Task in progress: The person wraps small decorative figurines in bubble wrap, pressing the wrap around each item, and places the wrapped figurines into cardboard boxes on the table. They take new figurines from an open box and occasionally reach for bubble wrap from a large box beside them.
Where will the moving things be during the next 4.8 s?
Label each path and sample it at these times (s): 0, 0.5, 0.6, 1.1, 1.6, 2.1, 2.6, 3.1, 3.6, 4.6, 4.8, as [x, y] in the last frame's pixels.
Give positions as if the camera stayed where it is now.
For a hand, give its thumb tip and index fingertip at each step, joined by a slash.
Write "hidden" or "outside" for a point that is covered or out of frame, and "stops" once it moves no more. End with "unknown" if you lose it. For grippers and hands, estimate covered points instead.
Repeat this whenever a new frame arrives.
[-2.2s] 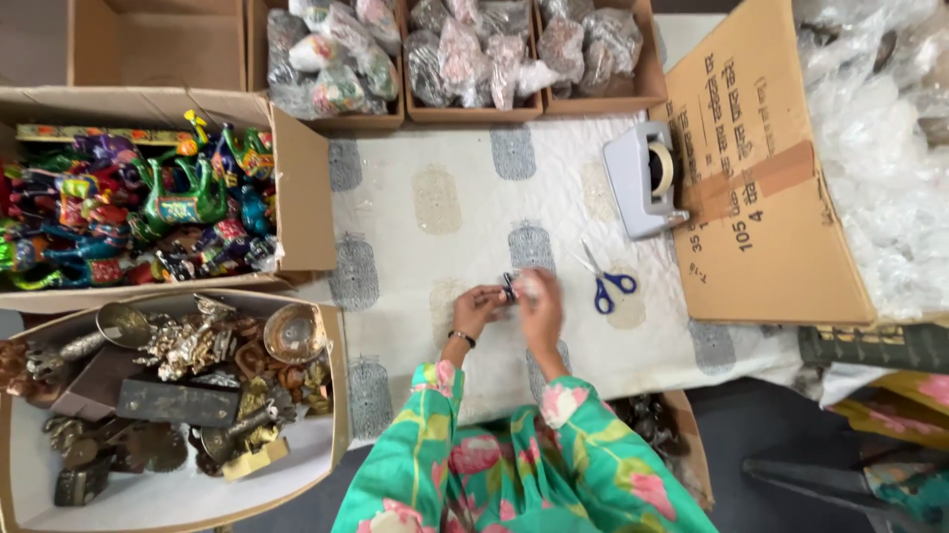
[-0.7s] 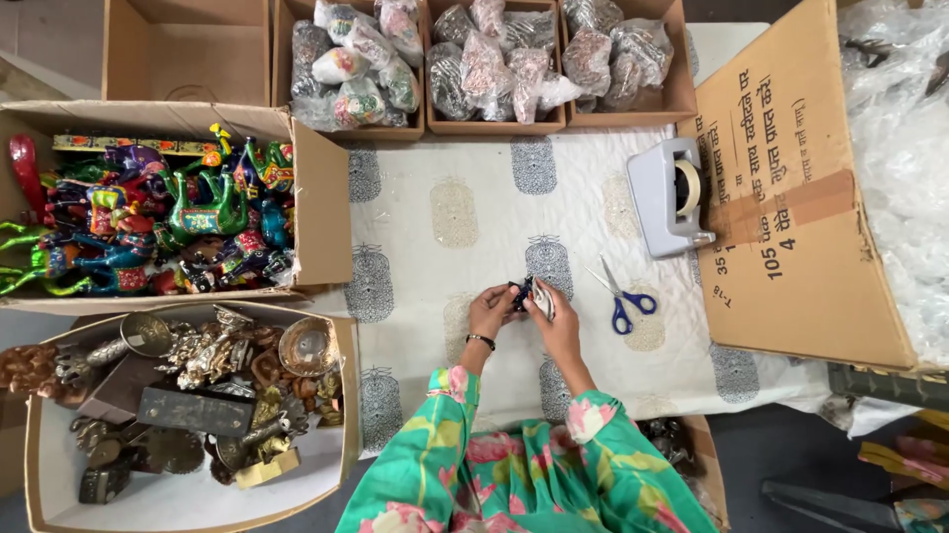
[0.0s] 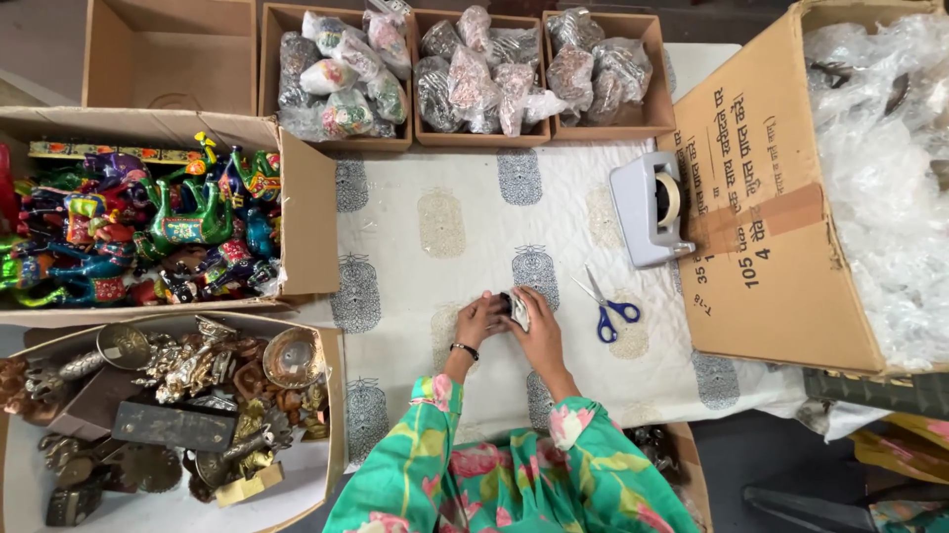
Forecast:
small dark blue and red animal figurine: [504, 303] [538, 283] [533, 288] [520, 300] [524, 296] [506, 303] [516, 299] [543, 306] [542, 289] [509, 275] [501, 278]
small white cloth: [520, 309] [557, 291] [554, 294] [546, 300] [551, 298] [518, 299] [543, 305] [567, 300] [578, 285] [540, 278] [538, 278]
left hand: [487, 293]/[501, 298] [492, 293]/[503, 295] [493, 294]/[503, 293] [503, 304]/[505, 298] [507, 302]/[508, 296] [499, 297]/[504, 296] [490, 295]/[501, 290] [523, 286]/[528, 266] [517, 288]/[517, 272] [466, 279]/[470, 259] [474, 269]/[492, 244]
right hand: [502, 319]/[515, 287] [552, 281]/[546, 282] [546, 285]/[542, 285] [530, 288]/[532, 289] [536, 289]/[540, 287] [509, 308]/[518, 275] [527, 311]/[532, 287] [554, 301]/[541, 291] [561, 285]/[566, 284] [510, 293]/[510, 260] [511, 298]/[511, 275]

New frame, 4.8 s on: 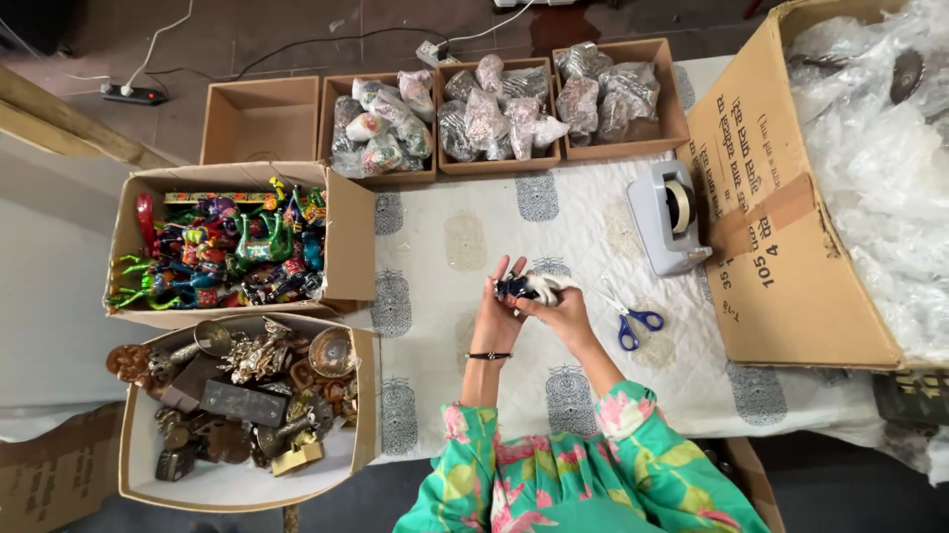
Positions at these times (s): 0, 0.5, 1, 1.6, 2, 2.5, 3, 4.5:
small dark blue and red animal figurine: [515, 289] [545, 288] [525, 286] [533, 288] [525, 299] [520, 297] [536, 311] [540, 287]
small white cloth: [547, 287] [559, 274] [557, 285] [556, 269] [540, 275] [546, 286] [540, 287] [568, 284]
left hand: [490, 281]/[509, 259] [519, 279]/[537, 263] [519, 285]/[523, 273] [535, 312]/[509, 273] [512, 301]/[522, 294] [505, 291]/[513, 278] [507, 299]/[531, 292] [538, 290]/[536, 271]
right hand: [521, 305]/[523, 285] [526, 289]/[540, 267] [539, 289]/[540, 269] [536, 289]/[534, 282] [528, 299]/[531, 280] [518, 309]/[537, 293] [534, 305]/[545, 278] [555, 278]/[560, 277]

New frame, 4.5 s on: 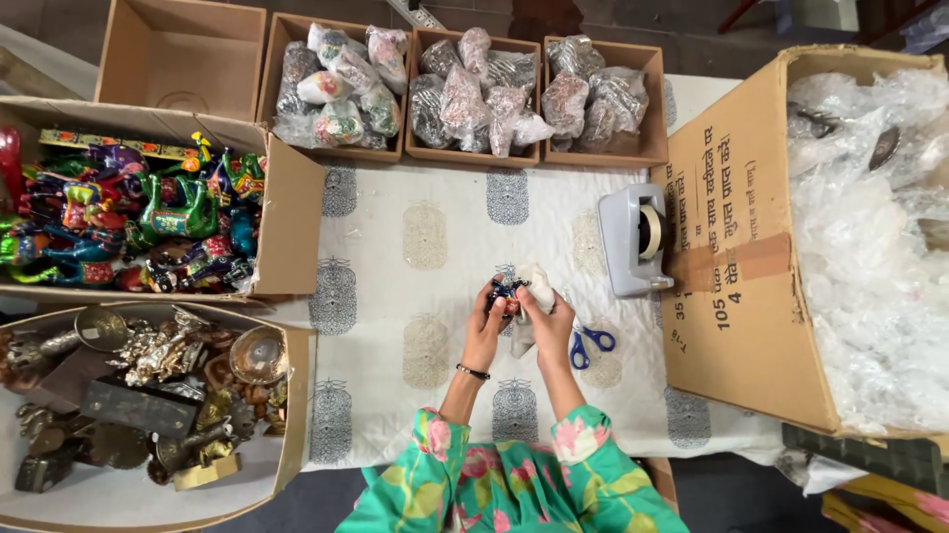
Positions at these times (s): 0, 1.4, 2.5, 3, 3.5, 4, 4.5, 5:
small dark blue and red animal figurine: [504, 296] [472, 291] [503, 325] [478, 310] [518, 312] [564, 335] [533, 327] [503, 319]
small white cloth: [534, 296] [513, 342] [521, 307] [509, 292] [495, 288] [540, 339] [526, 313] [516, 296]
left hand: [502, 300]/[501, 278] [482, 296]/[464, 273] [497, 310]/[494, 288] [473, 293]/[468, 277] [474, 279]/[472, 262] [488, 312]/[483, 290] [490, 315]/[490, 302] [503, 322]/[517, 323]
right hand: [521, 289]/[525, 287] [530, 356]/[527, 341] [505, 316]/[508, 303] [490, 299]/[510, 302] [482, 299]/[485, 289] [546, 357]/[547, 340] [536, 325]/[538, 307] [508, 310]/[522, 314]

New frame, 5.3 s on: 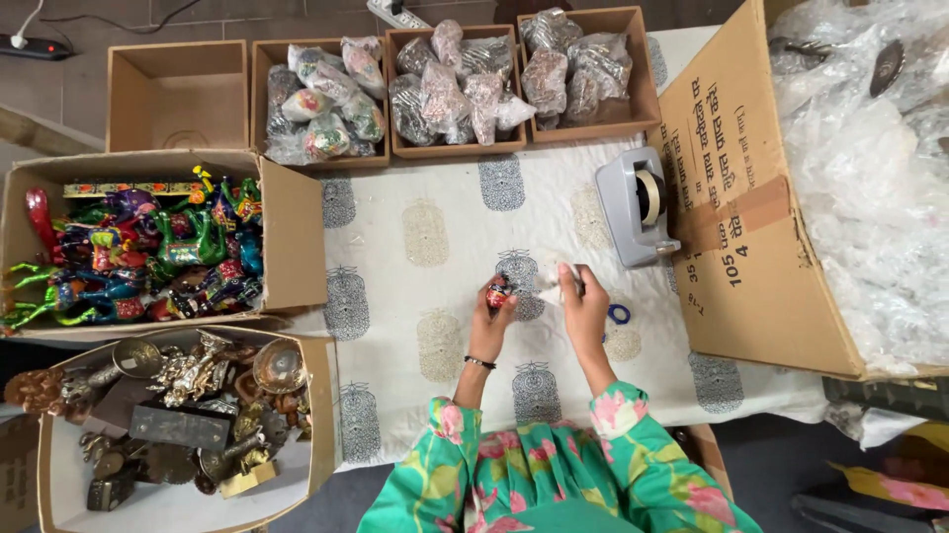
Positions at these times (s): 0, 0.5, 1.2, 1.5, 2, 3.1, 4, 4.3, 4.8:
small dark blue and red animal figurine: [500, 293] [509, 300] [510, 305] [523, 302] [504, 308] [492, 304] [494, 297] [499, 313] [483, 316]
small white cloth: [558, 287] [528, 285] [525, 280] [550, 285] [530, 292] [510, 298] [538, 331] [547, 311] [487, 301]
left hand: [513, 299]/[503, 280] [497, 293]/[504, 280] [505, 318]/[505, 274] [522, 317]/[503, 275] [525, 321]/[496, 282] [498, 322]/[486, 291] [497, 313]/[484, 290] [483, 319]/[495, 311] [498, 323]/[483, 300]
right hand: [557, 271]/[560, 274] [536, 294]/[536, 271] [521, 297]/[514, 289] [536, 291]/[534, 283] [523, 308]/[535, 302] [505, 299]/[510, 290] [555, 352]/[536, 330] [544, 319]/[541, 294] [496, 305]/[492, 292]

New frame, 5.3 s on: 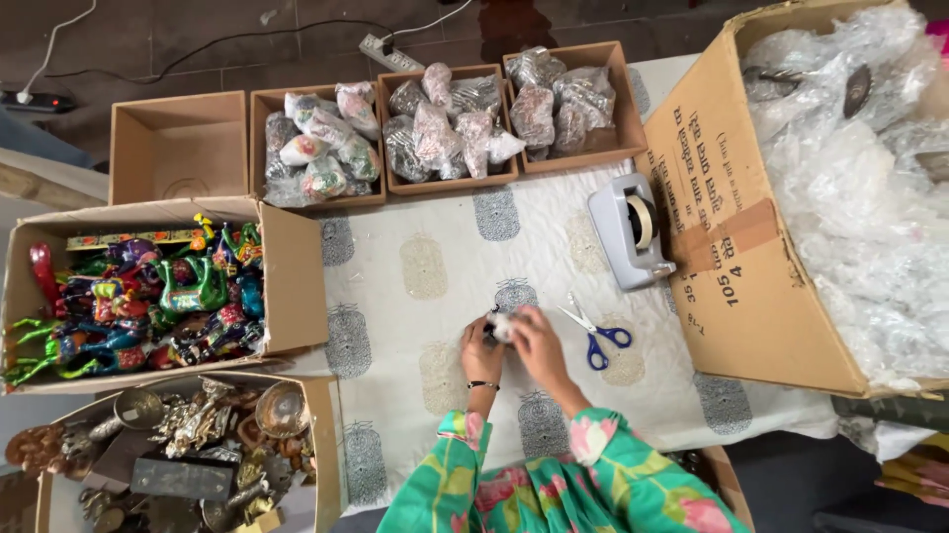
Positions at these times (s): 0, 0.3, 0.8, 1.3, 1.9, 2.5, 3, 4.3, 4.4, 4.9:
small dark blue and red animal figurine: [491, 327] [502, 326] [507, 332] [511, 334] [495, 330] [490, 332] [489, 343] [499, 340] [510, 335] [506, 344]
small white cloth: [503, 327] [508, 328] [536, 340] [541, 343] [503, 316] [494, 322] [504, 333] [502, 320] [504, 313] [503, 328]
left hand: [507, 340]/[489, 314] [510, 343]/[498, 317] [514, 347]/[495, 324] [513, 345]/[515, 331] [509, 338]/[489, 311] [505, 335]/[482, 306] [502, 346]/[485, 327] [502, 338]/[494, 325] stops
right hand: [513, 332]/[510, 320] [514, 331]/[512, 320] [541, 341]/[542, 330] [548, 339]/[548, 330] [511, 317]/[512, 307] [501, 323]/[498, 313] [508, 342]/[511, 323] [511, 319]/[509, 315] [514, 311]/[512, 309] [511, 356]/[501, 329]

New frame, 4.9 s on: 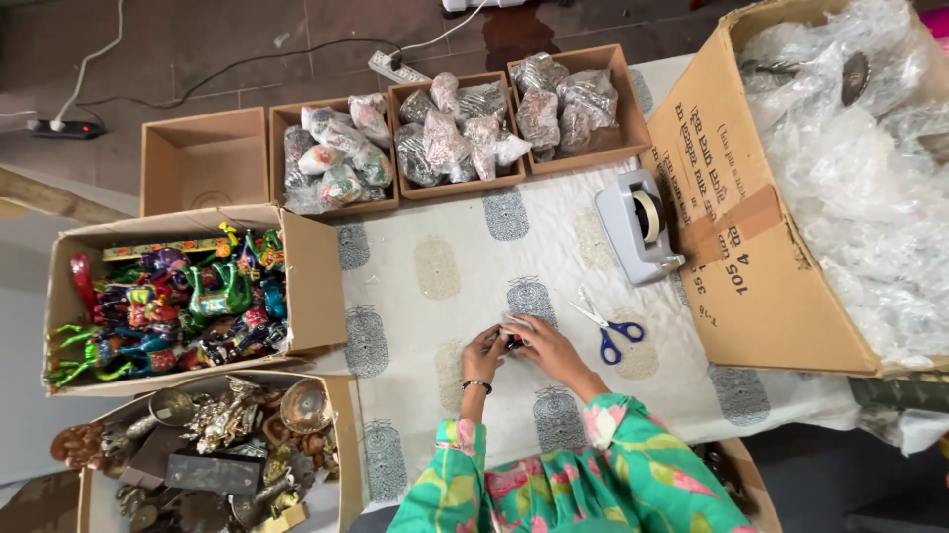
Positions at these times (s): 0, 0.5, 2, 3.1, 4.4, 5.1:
small dark blue and red animal figurine: [512, 341] [530, 329] [489, 344] [510, 345] [521, 320] [520, 333]
small white cloth: [507, 324] [550, 305] [497, 337] [512, 330] [527, 314] hidden
left hand: [502, 337]/[499, 325] [509, 344]/[503, 325] [467, 328]/[485, 335] [503, 324]/[504, 320] [505, 347]/[499, 317] [532, 339]/[516, 325]
right hand: [515, 351]/[505, 325] [536, 315]/[545, 307] [511, 350]/[496, 321] [505, 355]/[514, 312] [523, 331]/[527, 302] [639, 282]/[651, 264]

